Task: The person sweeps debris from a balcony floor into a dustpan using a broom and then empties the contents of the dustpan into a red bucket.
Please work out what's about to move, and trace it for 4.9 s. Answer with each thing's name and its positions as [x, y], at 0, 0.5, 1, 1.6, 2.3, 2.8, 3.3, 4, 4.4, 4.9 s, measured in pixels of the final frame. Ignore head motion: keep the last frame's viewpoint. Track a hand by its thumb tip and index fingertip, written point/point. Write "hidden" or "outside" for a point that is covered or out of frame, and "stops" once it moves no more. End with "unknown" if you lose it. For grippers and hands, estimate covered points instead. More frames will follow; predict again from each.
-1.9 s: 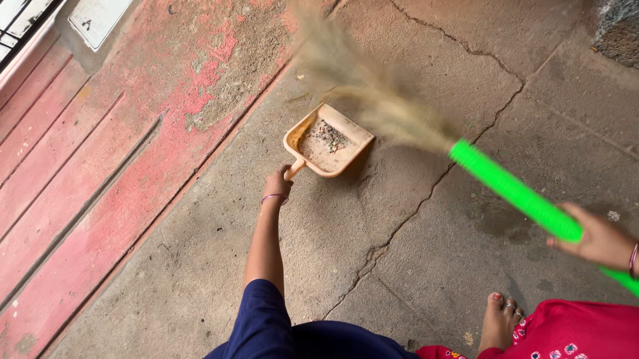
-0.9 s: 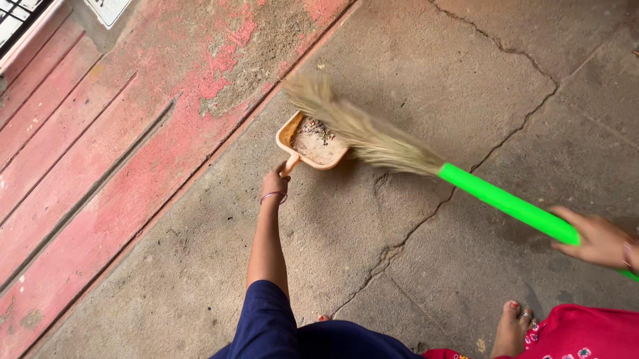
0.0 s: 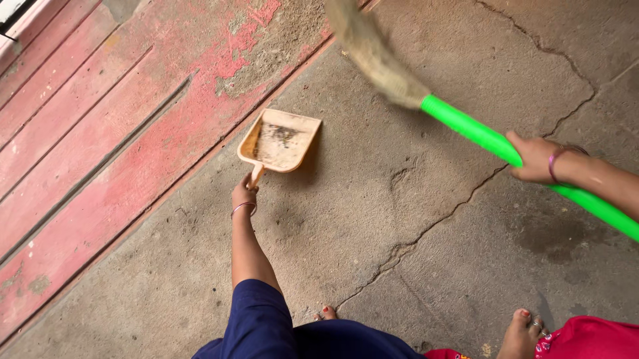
peach plastic dustpan: [280, 142] [281, 134] [286, 133] [282, 140] [287, 131] [305, 125] [292, 127] stops
grass broom with bright green handle: [434, 107] [449, 105] [436, 105] [444, 89] [467, 40] [535, 2] [450, 80] [438, 71] [485, 30] [431, 86]
left hand: [260, 184]/[251, 167] [257, 181]/[251, 163] [261, 177]/[256, 159] [255, 186]/[251, 167] [261, 175]/[255, 158] [275, 165]/[271, 148] [273, 162]/[268, 146] [265, 168]/[260, 154] [266, 169]/[261, 156] [271, 168]/[266, 165]
right hand: [523, 300]/[540, 314] [524, 301]/[543, 319] [525, 301]/[541, 313] [529, 299]/[542, 313] [528, 297]/[543, 313] [526, 298]/[527, 310] [525, 298]/[537, 310] [527, 297]/[538, 313] [525, 261]/[543, 265] [555, 147]/[555, 127]

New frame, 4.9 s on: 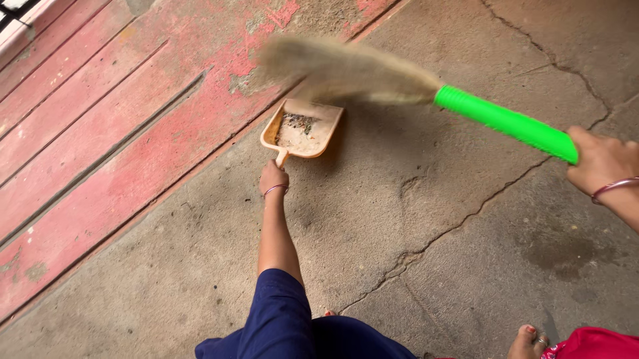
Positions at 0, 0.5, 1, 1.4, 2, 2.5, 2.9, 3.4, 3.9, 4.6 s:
peach plastic dustpan: [302, 130] [246, 162] [233, 189] [234, 174] [330, 76] [425, 67] [498, 92] hidden hidden hidden
grass broom with bright green handle: [449, 98] [450, 85] [370, 117] [415, 115] [539, 52] outside outside hidden hidden hidden
left hand: [281, 168]/[276, 165] [257, 212]/[247, 209] [232, 236]/[221, 225] [233, 217]/[223, 207] [303, 130]/[294, 117] [368, 120]/[364, 103] [420, 174]/[413, 140] unknown
right hand: [571, 165]/[573, 146] [515, 158]/[534, 135] [471, 123]/[463, 114] [530, 150]/[530, 137] [571, 156]/[580, 154] outside outside unknown

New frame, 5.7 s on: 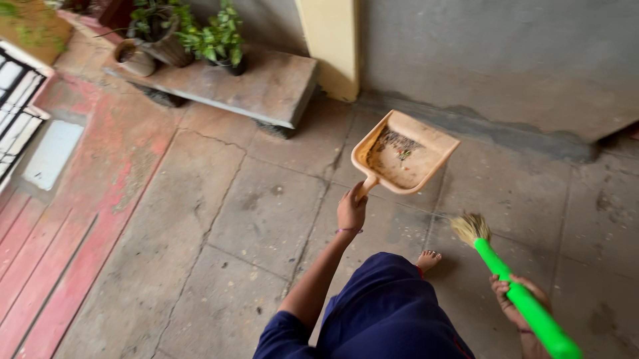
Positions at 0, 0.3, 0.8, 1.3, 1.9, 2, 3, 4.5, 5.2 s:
peach plastic dustpan: [402, 154] [503, 133] outside outside outside outside outside outside outside
grass broom with bright green handle: [484, 249] [550, 216] outside outside outside outside outside outside [637, 65]
left hand: [366, 197]/[362, 182] [456, 173]/[455, 155] [611, 177]/[614, 158] outside outside outside outside outside outside
right hand: [510, 269]/[487, 267] [620, 246]/[583, 240] outside outside outside outside outside outside outside

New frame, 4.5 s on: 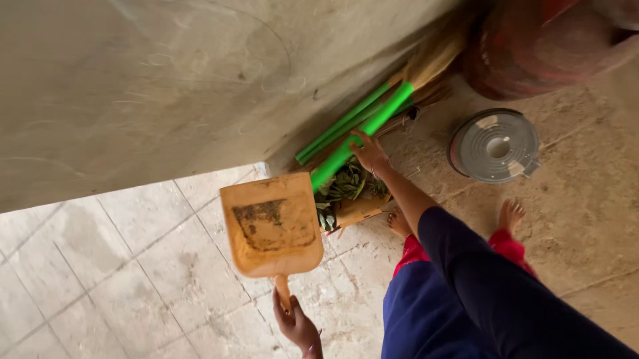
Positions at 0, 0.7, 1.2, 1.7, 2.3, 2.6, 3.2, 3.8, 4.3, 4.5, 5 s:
peach plastic dustpan: [272, 225] [417, 149] [427, 152] [482, 154] [497, 156] [493, 165] [431, 140] [473, 153] [368, 203] [358, 198] [353, 206]
grass broom with bright green handle: [401, 95] [371, 124] stops
round grey bucket lid: [497, 147] [494, 148] [510, 152] [552, 169] [556, 170] [554, 170] [500, 145] stops
left hand: [293, 298]/[276, 291] [405, 206]/[396, 195] [413, 205]/[406, 194] [456, 187]/[460, 170] [475, 182]/[469, 170] [468, 188]/[466, 175] [436, 207]/[427, 186] [496, 215]/[476, 193] [388, 248]/[374, 240] [365, 241]/[355, 230] [354, 256]/[335, 248]
right hand: [351, 147]/[357, 137] [487, 135]/[471, 116] [503, 149]/[491, 131] [568, 180]/[563, 168] [571, 181]/[567, 169] [568, 180]/[564, 166] [484, 172]/[483, 163] [500, 177]/[509, 165] [391, 209]/[396, 200] [375, 205]/[378, 202] [388, 224]/[388, 207]

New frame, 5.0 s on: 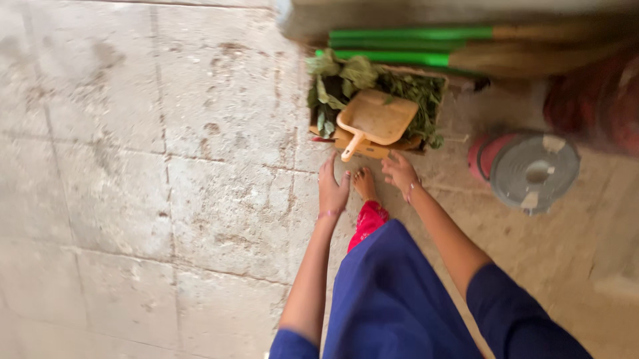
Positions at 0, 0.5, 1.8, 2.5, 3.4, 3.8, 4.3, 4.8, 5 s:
left hand: [349, 171]/[334, 148] outside outside outside outside outside outside outside outside
right hand: [387, 166]/[396, 150] [374, 212]/[374, 195] outside outside outside outside outside outside outside

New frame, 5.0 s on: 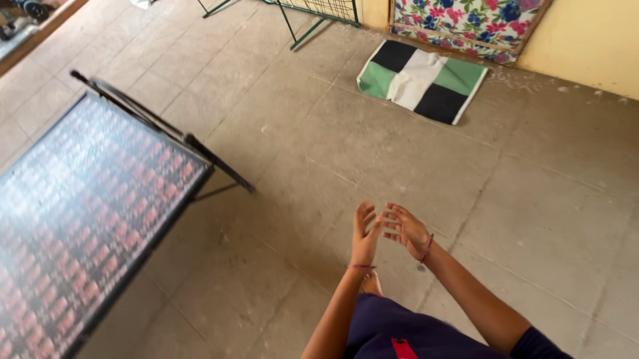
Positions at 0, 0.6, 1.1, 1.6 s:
left hand: [379, 222]/[368, 202] [349, 44]/[356, 42] outside outside
right hand: [396, 208]/[386, 205] [380, 60]/[373, 60] outside outside

